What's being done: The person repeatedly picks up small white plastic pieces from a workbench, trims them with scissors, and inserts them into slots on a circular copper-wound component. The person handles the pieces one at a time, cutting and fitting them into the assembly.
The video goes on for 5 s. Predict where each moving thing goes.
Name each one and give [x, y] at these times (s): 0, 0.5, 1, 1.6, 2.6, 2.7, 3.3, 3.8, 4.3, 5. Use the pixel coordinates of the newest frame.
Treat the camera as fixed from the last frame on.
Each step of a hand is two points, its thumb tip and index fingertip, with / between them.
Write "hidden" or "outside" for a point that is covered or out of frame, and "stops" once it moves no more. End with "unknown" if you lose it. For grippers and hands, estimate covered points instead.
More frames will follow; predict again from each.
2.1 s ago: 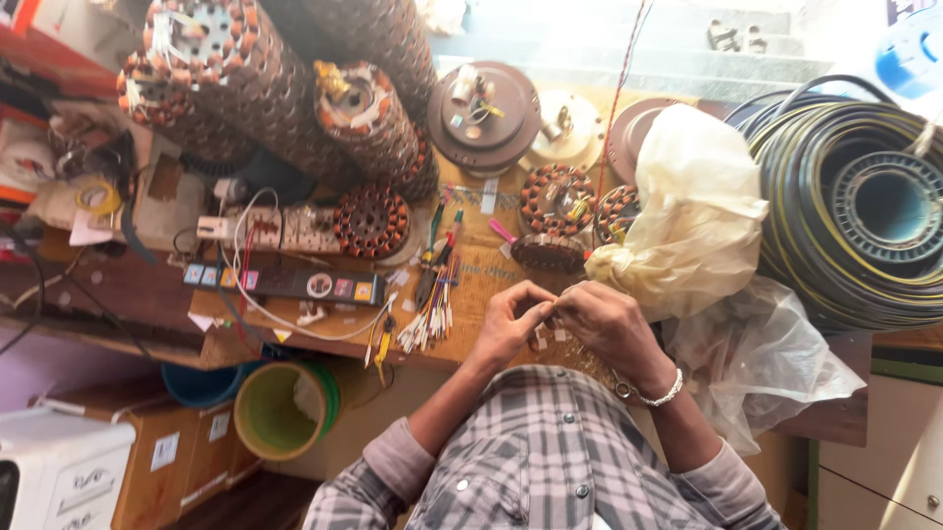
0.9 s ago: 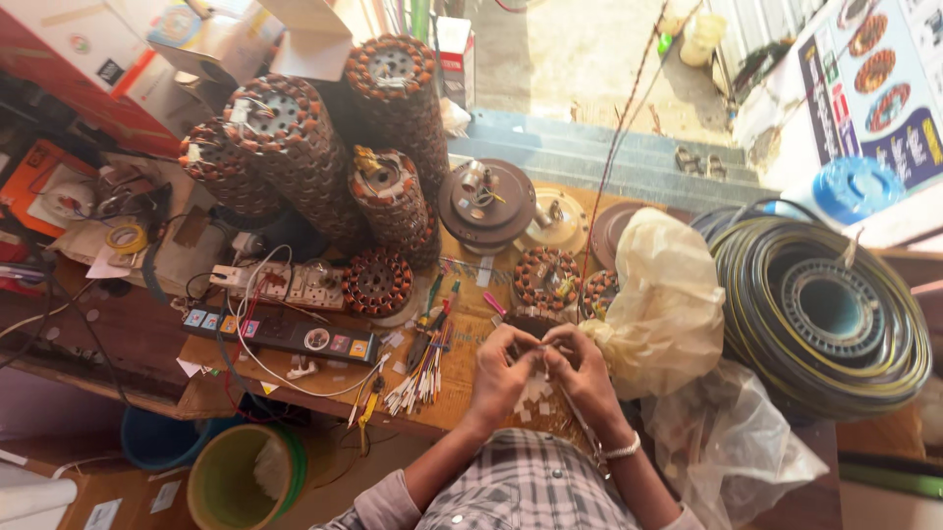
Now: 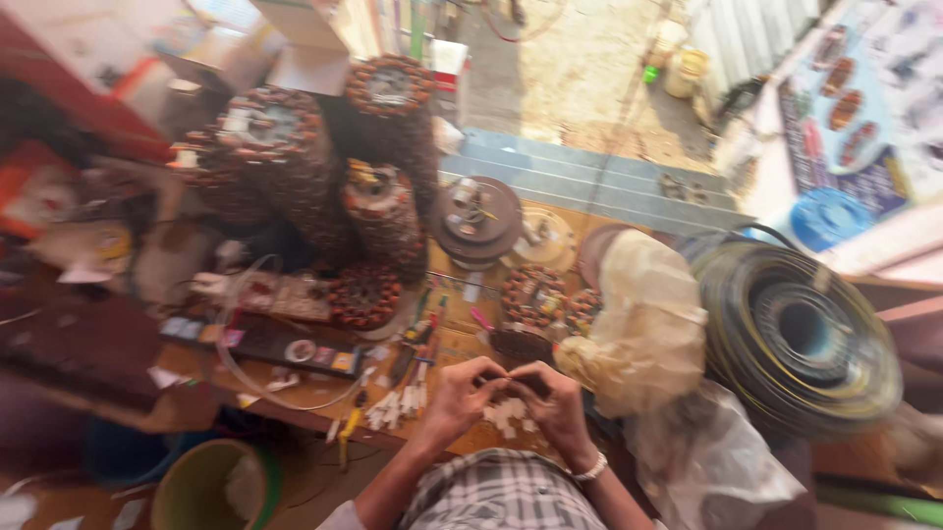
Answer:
right hand: [511, 386]/[513, 377] [521, 393]/[525, 384] [519, 395]/[516, 387] [505, 384]/[503, 378] [513, 374]/[512, 375] [514, 370]/[515, 372] [515, 384]/[515, 384] [530, 386]/[532, 388] [520, 391]/[521, 393] [531, 395]/[521, 386]

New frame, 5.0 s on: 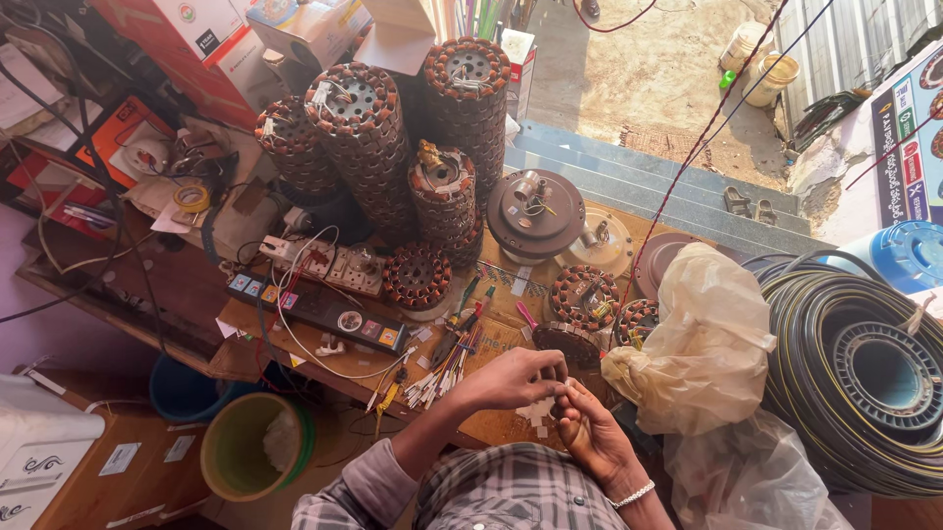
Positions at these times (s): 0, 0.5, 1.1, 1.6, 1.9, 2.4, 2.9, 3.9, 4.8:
small white plastic piece: [567, 383] [572, 380] [567, 385] [547, 400] [536, 420] [540, 427] [554, 411] [583, 380] [558, 370]
left hand: [560, 391]/[560, 380] [558, 393]/[556, 381] [555, 385]/[551, 374] [548, 376]/[545, 365] [549, 373]/[547, 363] [552, 365]/[549, 356] [550, 364]/[547, 354] [543, 352]/[539, 345] [547, 363]/[565, 333]
right hand: [577, 392]/[568, 381] [581, 386]/[574, 379] [577, 388]/[573, 385] [553, 402]/[547, 395] [543, 423]/[537, 418] [543, 423]/[544, 427] [538, 444]/[544, 442] [589, 382]/[590, 374] [564, 375]/[568, 367]

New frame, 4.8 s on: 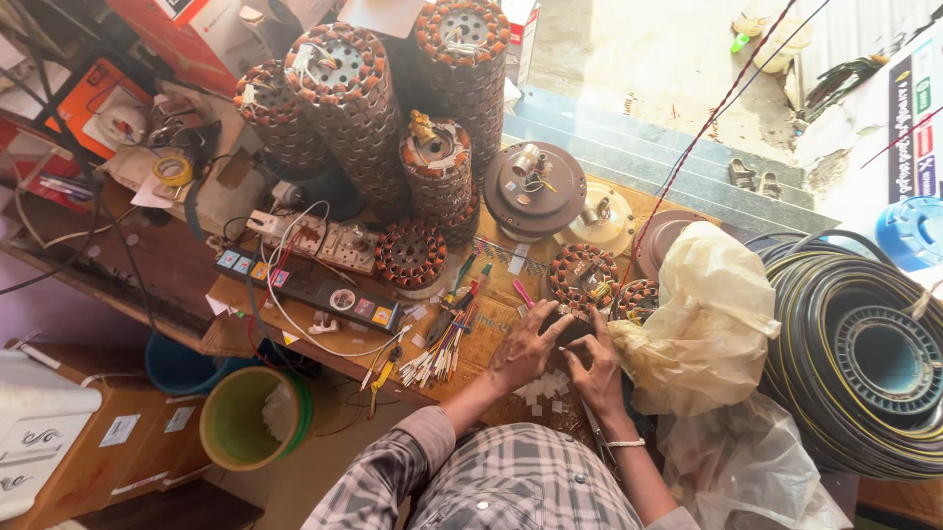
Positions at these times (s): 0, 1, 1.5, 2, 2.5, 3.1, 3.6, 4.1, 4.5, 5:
circular copper-wound stator: [569, 330] [567, 334] [568, 334] [561, 335] [556, 333] [561, 328] [558, 320] [572, 322] [559, 324] [549, 322]
left hand: [550, 342]/[570, 312] [557, 345]/[564, 335] [564, 355]/[562, 346] [554, 342]/[566, 317] [559, 347]/[564, 328] [549, 337]/[559, 321] [559, 328]/[564, 313] [571, 330]/[573, 312] [563, 329]/[570, 309] [550, 327]/[560, 315]
right hand: [567, 353]/[571, 346] [561, 363]/[566, 355] [561, 364]/[565, 356] [559, 360]/[565, 354] [557, 370]/[563, 361] [556, 362]/[561, 359] [565, 366]/[568, 359] [568, 366]/[573, 360] [558, 359]/[561, 352] [557, 349]/[555, 350]

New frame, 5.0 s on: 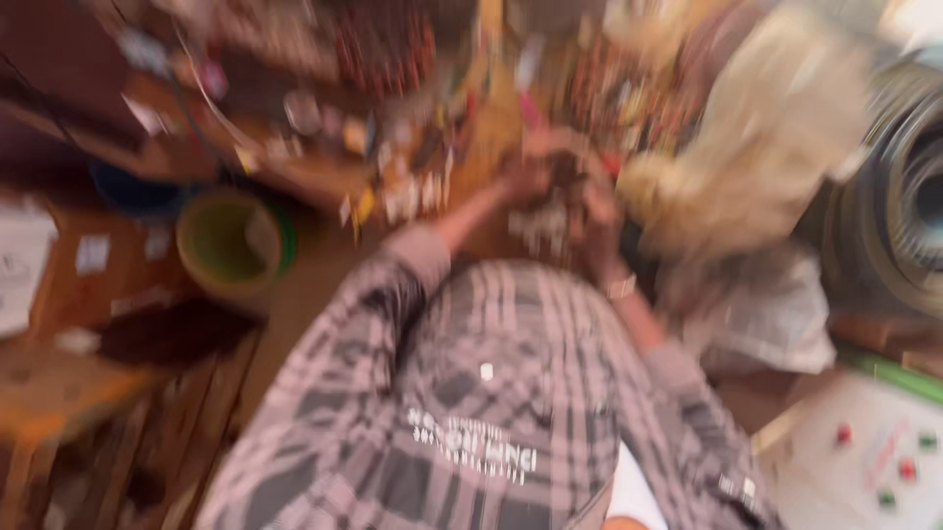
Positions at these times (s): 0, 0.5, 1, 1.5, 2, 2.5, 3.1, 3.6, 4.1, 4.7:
circular copper-wound stator: [566, 159] [573, 148] [587, 155] stops
small white plastic piece: [565, 193] [563, 184] [601, 150] [594, 161] [589, 153] [584, 154] [582, 153] [585, 155] hidden hidden
left hand: [564, 164]/[579, 149] [573, 155]/[581, 129] [585, 165]/[589, 142] [581, 162]/[589, 139] [581, 160]/[588, 138] [581, 159]/[586, 137] [583, 160]/[585, 136] [587, 158]/[583, 140] [586, 151]/[588, 137] [578, 160]/[591, 138]
right hand: [573, 194]/[570, 195] [573, 185]/[576, 182] [607, 154]/[617, 150] [600, 163]/[605, 162] [601, 156]/[601, 152] [591, 159]/[594, 156] [588, 163]/[586, 156] [591, 165]/[591, 159] [595, 169]/[594, 147] [602, 180]/[589, 157]

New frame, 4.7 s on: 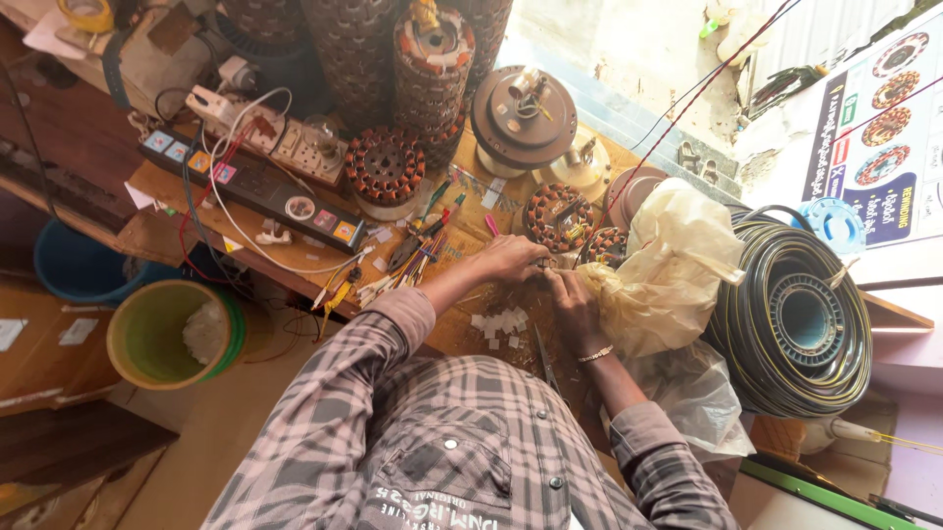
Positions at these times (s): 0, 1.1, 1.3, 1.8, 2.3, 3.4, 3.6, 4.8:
left hand: [538, 274]/[548, 257] [544, 281]/[549, 260] stops
right hand: [560, 291]/[549, 271] [557, 287]/[562, 265] stops

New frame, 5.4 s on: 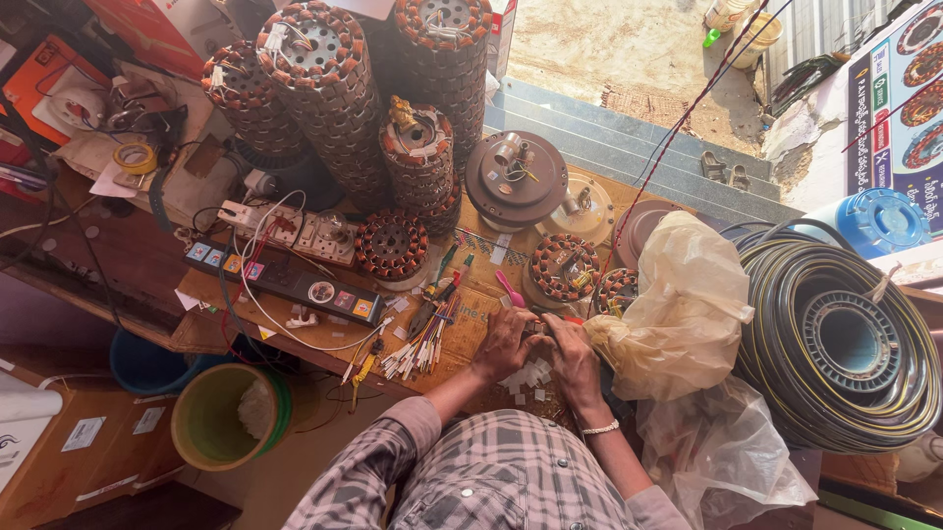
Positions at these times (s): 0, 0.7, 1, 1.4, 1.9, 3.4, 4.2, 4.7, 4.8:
left hand: [540, 338]/[535, 316] [539, 339]/[533, 320] [539, 339]/[533, 320] [540, 340]/[537, 312] [539, 343]/[536, 324] [539, 341]/[534, 323] [542, 336]/[534, 317] [526, 324]/[520, 312] [529, 339]/[523, 317]

